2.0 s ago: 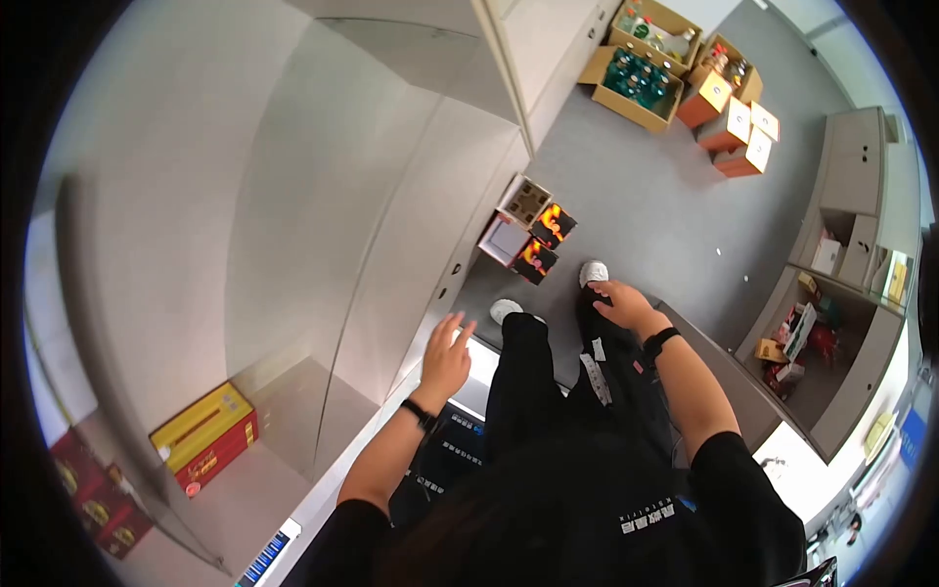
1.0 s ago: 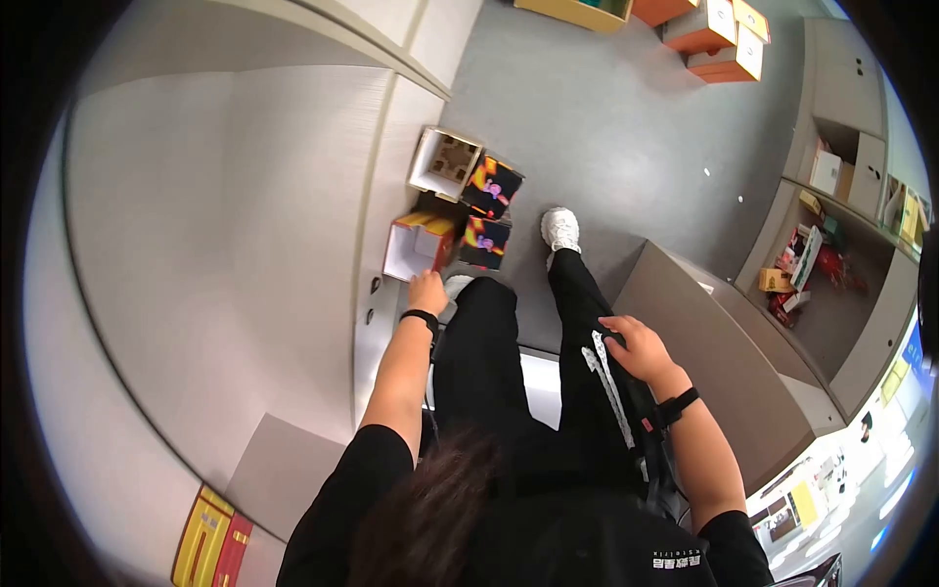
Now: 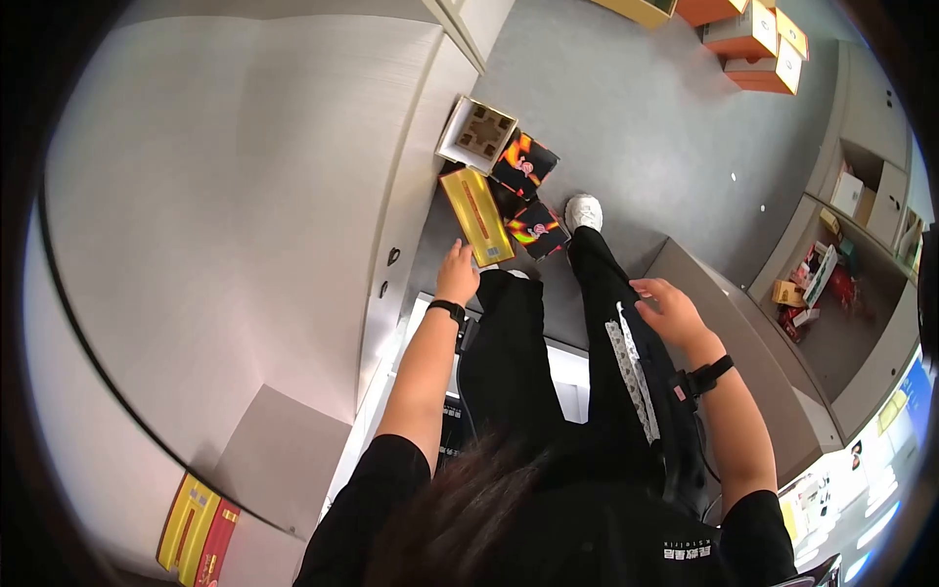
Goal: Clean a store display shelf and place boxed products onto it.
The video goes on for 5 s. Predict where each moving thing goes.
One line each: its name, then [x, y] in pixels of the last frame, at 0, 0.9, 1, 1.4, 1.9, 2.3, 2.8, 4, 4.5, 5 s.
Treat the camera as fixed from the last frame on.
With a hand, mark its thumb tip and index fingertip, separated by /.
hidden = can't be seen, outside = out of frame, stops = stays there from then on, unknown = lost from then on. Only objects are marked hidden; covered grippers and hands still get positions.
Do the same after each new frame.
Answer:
red and gold open-top liquor box: [475, 216] [472, 218] [476, 219] [483, 225] [466, 296] [494, 524] outside outside outside outside
left hand: [472, 269]/[469, 245] [462, 191]/[453, 176] [467, 191]/[457, 175] [474, 235]/[465, 228] [465, 335]/[463, 333] [462, 519]/[468, 507] outside outside outside [252, 579]/outside
right hand: [639, 307]/[635, 285] [689, 280]/[687, 257] [692, 277]/[690, 256] [686, 296]/[682, 273] [655, 325]/[646, 299] [594, 478]/[535, 404] outside [320, 584]/[236, 583] [255, 582]/outside [233, 572]/[202, 581]

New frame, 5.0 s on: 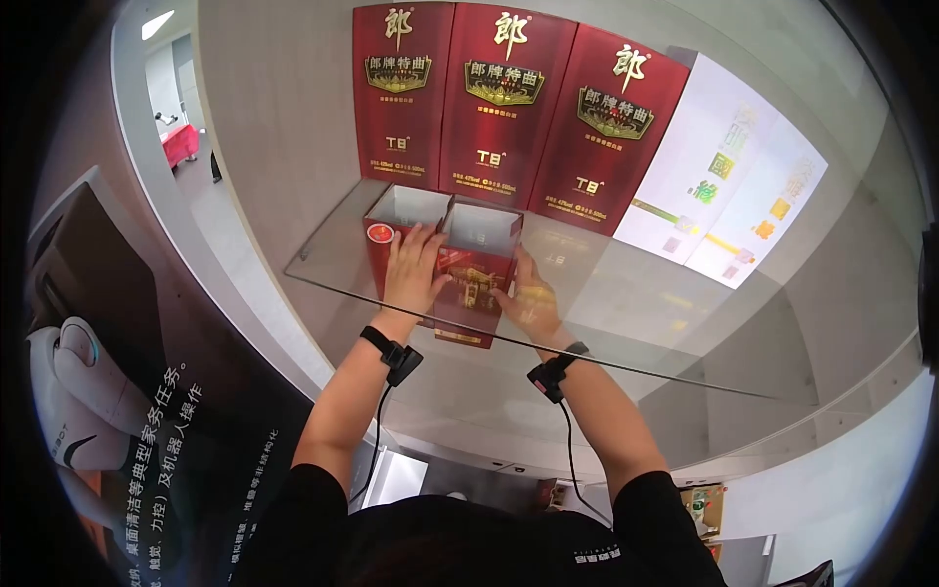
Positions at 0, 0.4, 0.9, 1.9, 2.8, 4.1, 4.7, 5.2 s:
red and gold open-top liquor box: [475, 273] [473, 270] [461, 256] [467, 241] stops
dull red and tan open-top liquor box: [568, 467] [568, 467] [568, 467] [568, 467] [573, 466] [594, 498] [658, 507] [673, 453]
left hand: [444, 278]/[442, 235] [443, 268]/[442, 225] [449, 251]/[446, 209] [602, 464]/[624, 458] [559, 478]/[567, 470] [582, 502]/[577, 494] [638, 538]/[639, 528] [656, 509]/[663, 500]
right hand: [498, 293]/[519, 246] [498, 284]/[517, 240] [567, 370]/[577, 337] [617, 539]/[617, 534] [558, 583]/[561, 580] [595, 541]/[613, 526] [675, 532]/[689, 519] [697, 486]/[708, 475]

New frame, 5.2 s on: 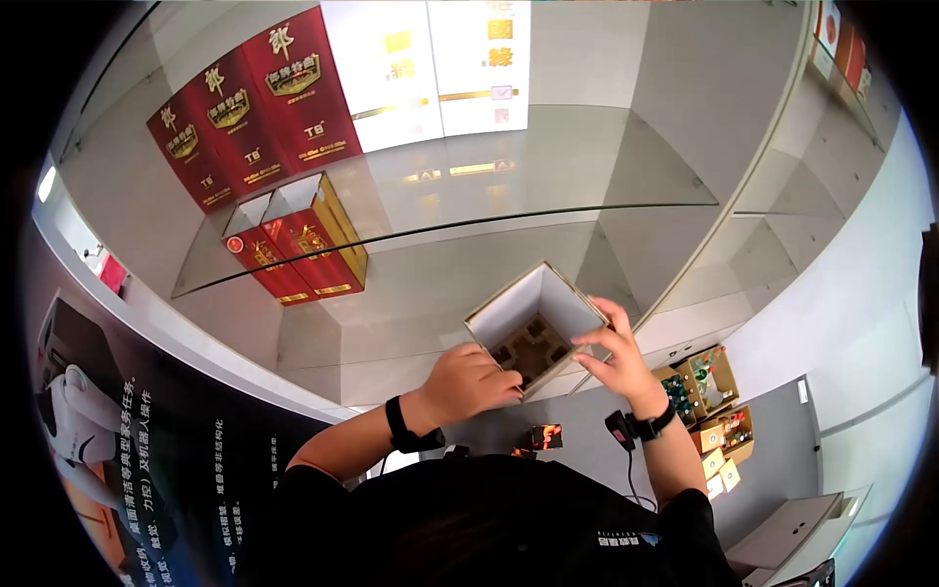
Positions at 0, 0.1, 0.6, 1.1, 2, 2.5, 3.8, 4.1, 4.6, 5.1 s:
dull red and tan open-top liquor box: [536, 330] [518, 322] [472, 297] [439, 294] [379, 238] [375, 228] [392, 199] stops
left hand: [515, 394]/[512, 383] [502, 381]/[497, 370] [418, 313]/[416, 285] [416, 314]/[417, 283] [342, 239]/[344, 220] [339, 232]/[339, 209] [531, 398]/[555, 391] [523, 422]/[537, 418] [511, 441]/[512, 441] [498, 443]/[500, 443]
right hand: [575, 358]/[575, 341] [557, 340]/[556, 322] [517, 287]/[511, 267] [466, 285]/[470, 264] [389, 225]/[392, 216] [384, 216]/[388, 205] [573, 452]/[570, 450] [551, 459]/[560, 454] [515, 442]/[547, 437] [523, 455]/[553, 442]

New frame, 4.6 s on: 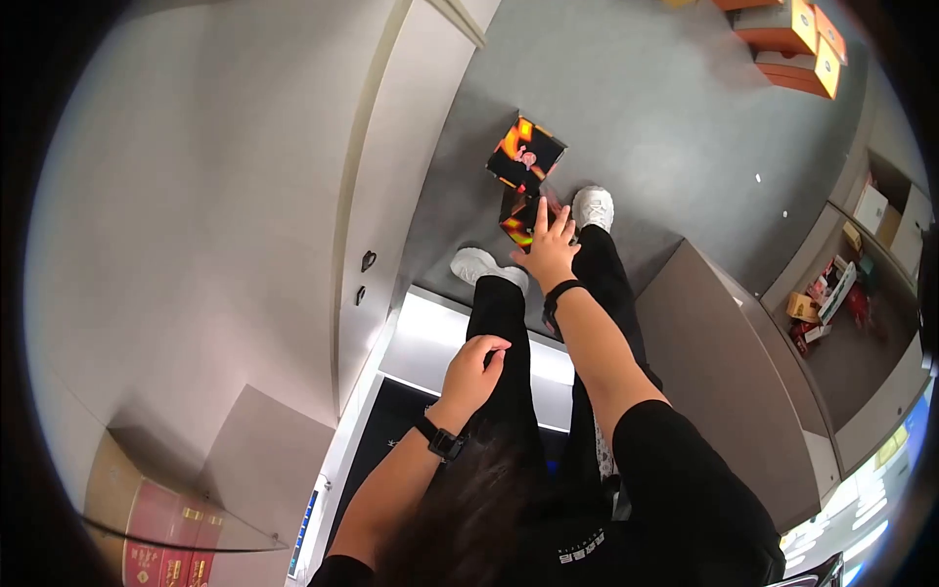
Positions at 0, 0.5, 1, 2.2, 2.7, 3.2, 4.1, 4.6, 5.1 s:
black holographic liquor box: [525, 217] [549, 214] [551, 280] outside [219, 583] [178, 548] [167, 570] [143, 556] [123, 536]
left hand: [501, 351]/[504, 343] [491, 358]/[494, 351] [480, 400]/[477, 380] outside outside/[225, 562] [248, 563]/[190, 546] outside unknown
right hand: [517, 259]/[547, 200] [546, 254]/[564, 194] [587, 332]/[607, 231] unknown

